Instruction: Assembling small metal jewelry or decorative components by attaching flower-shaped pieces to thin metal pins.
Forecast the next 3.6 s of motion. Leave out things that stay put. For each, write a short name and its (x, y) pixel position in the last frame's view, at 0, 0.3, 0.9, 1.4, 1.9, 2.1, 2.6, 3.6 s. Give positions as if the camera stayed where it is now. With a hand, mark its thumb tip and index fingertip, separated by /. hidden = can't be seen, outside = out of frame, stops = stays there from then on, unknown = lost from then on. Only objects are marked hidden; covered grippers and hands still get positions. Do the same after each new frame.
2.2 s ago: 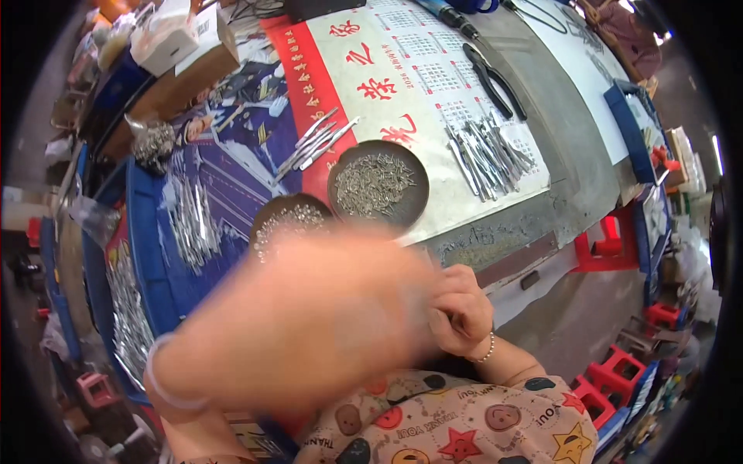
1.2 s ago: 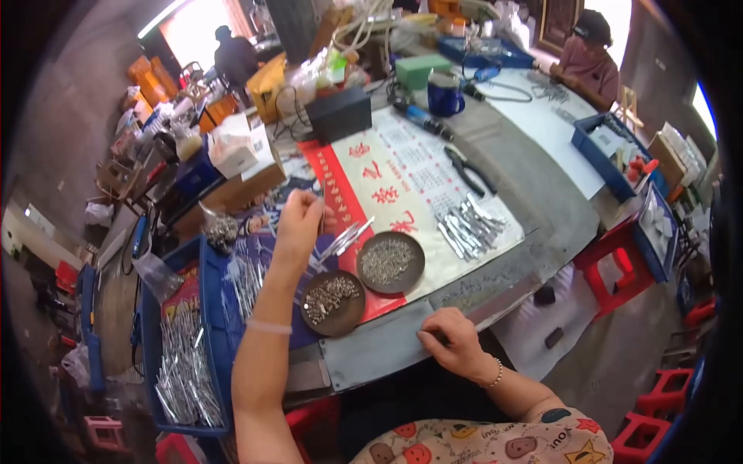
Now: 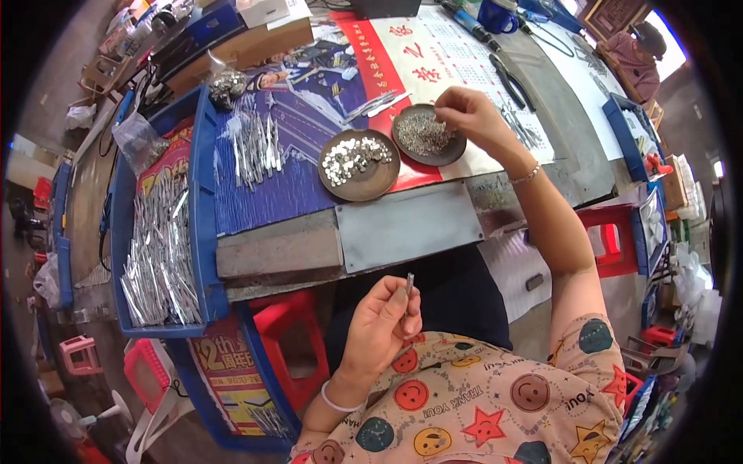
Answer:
slim silver metal handle piece: (409, 290) (409, 281) (420, 283) (419, 278) (414, 305) (407, 302) (372, 303) (369, 290)
left hand: (400, 291)/(409, 292) (400, 278)/(410, 281) (406, 279)/(418, 284) (414, 290)/(416, 294) (414, 304)/(426, 292) (407, 306)/(418, 292) (385, 305)/(392, 295) (380, 294)/(382, 282)
right hand: (436, 111)/(436, 113) (441, 187)/(432, 183) (432, 266)/(431, 259) (427, 273)/(426, 256) (429, 306)/(422, 297) (416, 265)/(408, 258) (377, 174)/(363, 166) (404, 227)/(404, 220)

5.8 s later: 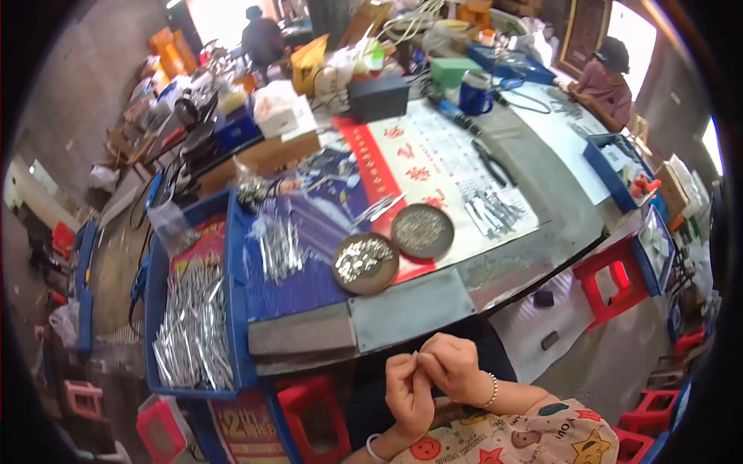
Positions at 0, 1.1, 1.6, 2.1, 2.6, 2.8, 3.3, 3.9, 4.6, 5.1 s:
slim silver metal handle piece: (416, 357) (434, 372) (429, 368) (438, 371) (445, 363) (445, 361) (447, 355) (510, 243) hidden hidden
left hand: (422, 370)/(417, 363) (433, 379)/(427, 373) (429, 378)/(425, 367) (438, 380)/(435, 374) (442, 373)/(440, 369) (440, 371)/(436, 368) (442, 365)/(441, 361) (454, 350)/(443, 327) (449, 361)/(453, 353) (433, 370)/(439, 361)
right hand: (421, 357)/(425, 358) (429, 384)/(465, 338) (434, 360)/(436, 372) (419, 399)/(443, 342) (445, 360)/(452, 365) (441, 359)/(447, 360) (481, 322)/(445, 350) (512, 230)/(511, 229) (414, 203)/(413, 197) (380, 195)/(376, 191)

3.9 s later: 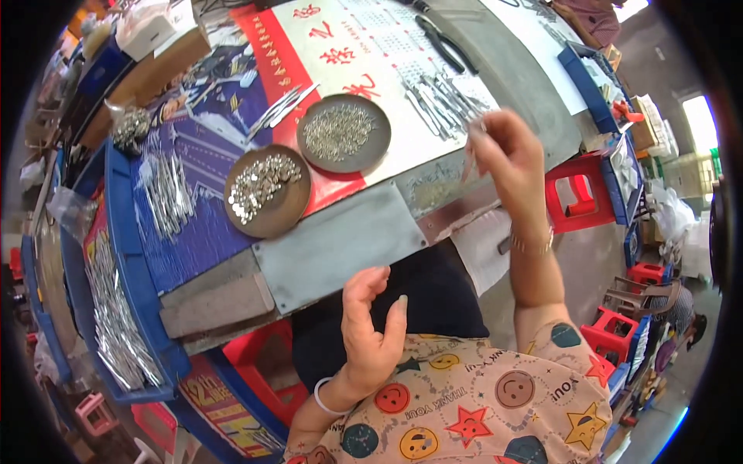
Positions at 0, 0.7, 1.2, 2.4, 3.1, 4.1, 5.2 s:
slim silver metal handle piece: (274, 110) (274, 110) (261, 111) (362, 313) (362, 301) (344, 311) (359, 326)
left hand: (400, 301)/(381, 274) (395, 313)/(399, 301) (377, 325)/(383, 312) (362, 324)/(374, 301) (361, 314)/(372, 304) (330, 313)/(345, 315) (349, 339)/(355, 341)
right hand: (475, 136)/(472, 133) (324, 100)/(322, 91) (281, 95)/(275, 91) (362, 128)/(355, 116) (360, 108)/(360, 103) (349, 298)/(355, 296) (362, 336)/(368, 327)

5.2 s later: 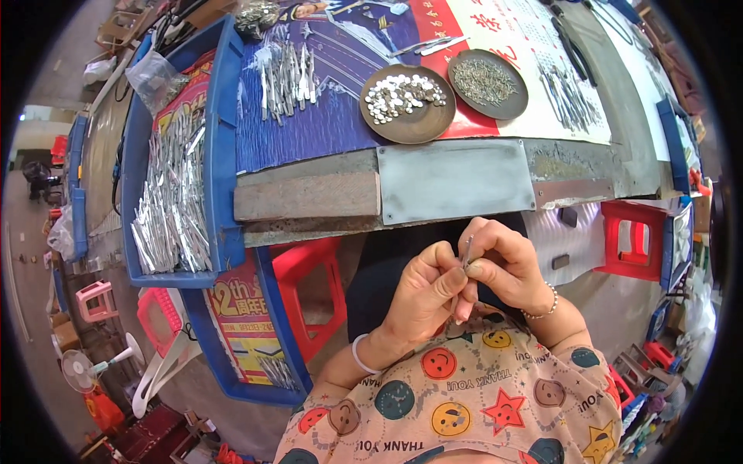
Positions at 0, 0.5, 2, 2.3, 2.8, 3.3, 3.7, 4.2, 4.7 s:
slim silver metal handle piece: (467, 258) (452, 253) (475, 275) (464, 267) (490, 254) (487, 258) (478, 258) (456, 240) (451, 218)
left hand: (453, 269)/(452, 275) (443, 269)/(446, 278) (462, 285)/(475, 279) (447, 282)/(460, 272) (371, 301)/(349, 263) unknown
right hand: (467, 269)/(473, 262) (454, 269)/(461, 265) (480, 286)/(471, 276) (464, 282)/(455, 274) (498, 226)/(491, 237) (500, 227)/(493, 240) (488, 233)/(483, 244) (458, 222)/(458, 226) (472, 186)/(452, 200)

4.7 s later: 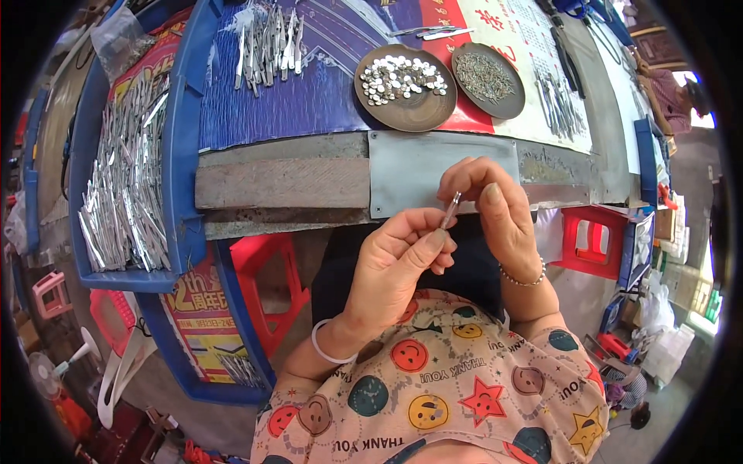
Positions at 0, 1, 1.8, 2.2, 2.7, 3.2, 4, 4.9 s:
slim silver metal handle piece: (449, 215) (409, 234) (437, 222) (463, 233) (474, 215) (462, 221) (467, 247) (468, 244)
small round silver disc: hidden hidden (440, 234) (463, 242) hidden hidden (471, 251) hidden
left hand: (434, 232)/(448, 217) (399, 251)/(405, 238) (432, 242)/(434, 219) (455, 255)/(461, 232) (459, 246)/(464, 232) (456, 238)/(460, 213) (458, 267)/(467, 243) (456, 270)/(463, 250)
right hand: (481, 184)/(453, 195) (428, 121)/(418, 105) (449, 243)/(456, 235) (468, 246)/(477, 232) (470, 247)/(478, 223) (477, 240)/(481, 231) (473, 257)/(478, 244) (467, 254)/(474, 251)

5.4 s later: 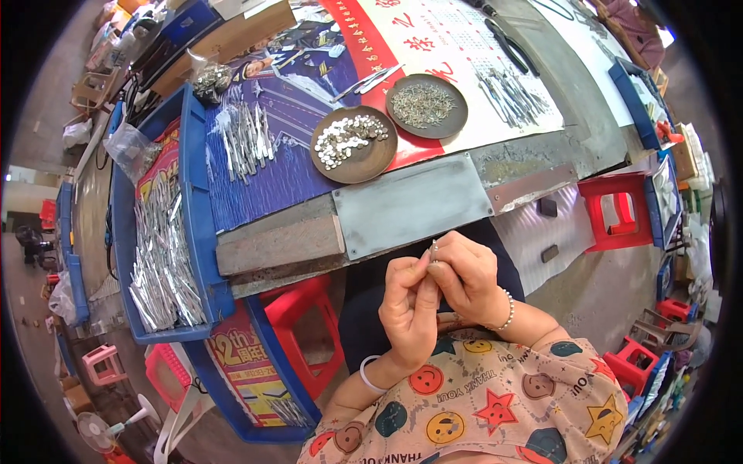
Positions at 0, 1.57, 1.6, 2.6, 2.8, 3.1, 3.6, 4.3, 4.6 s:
slim silver metal handle piece: (433, 251) (430, 258) (431, 258) (428, 268) (444, 267) (446, 267) (451, 277) (432, 277) (428, 273)
small round silver disc: hidden hidden hidden (431, 272) (436, 274) (443, 277) (453, 281) (433, 280) (429, 278)
left hand: (432, 282)/(430, 260) (424, 277)/(428, 257) (424, 277)/(429, 257) (427, 291)/(422, 274) (438, 292)/(436, 279) (440, 294)/(439, 280) (446, 296)/(447, 280) (430, 296)/(424, 282) (427, 295)/(421, 281)
right hand: (427, 265)/(434, 262) (438, 274)/(441, 264) (438, 275)/(441, 267) (427, 276)/(430, 268) (433, 273)/(440, 274) (440, 270)/(446, 277) (473, 217)/(494, 189) (435, 287)/(440, 291) (422, 283)/(432, 277)

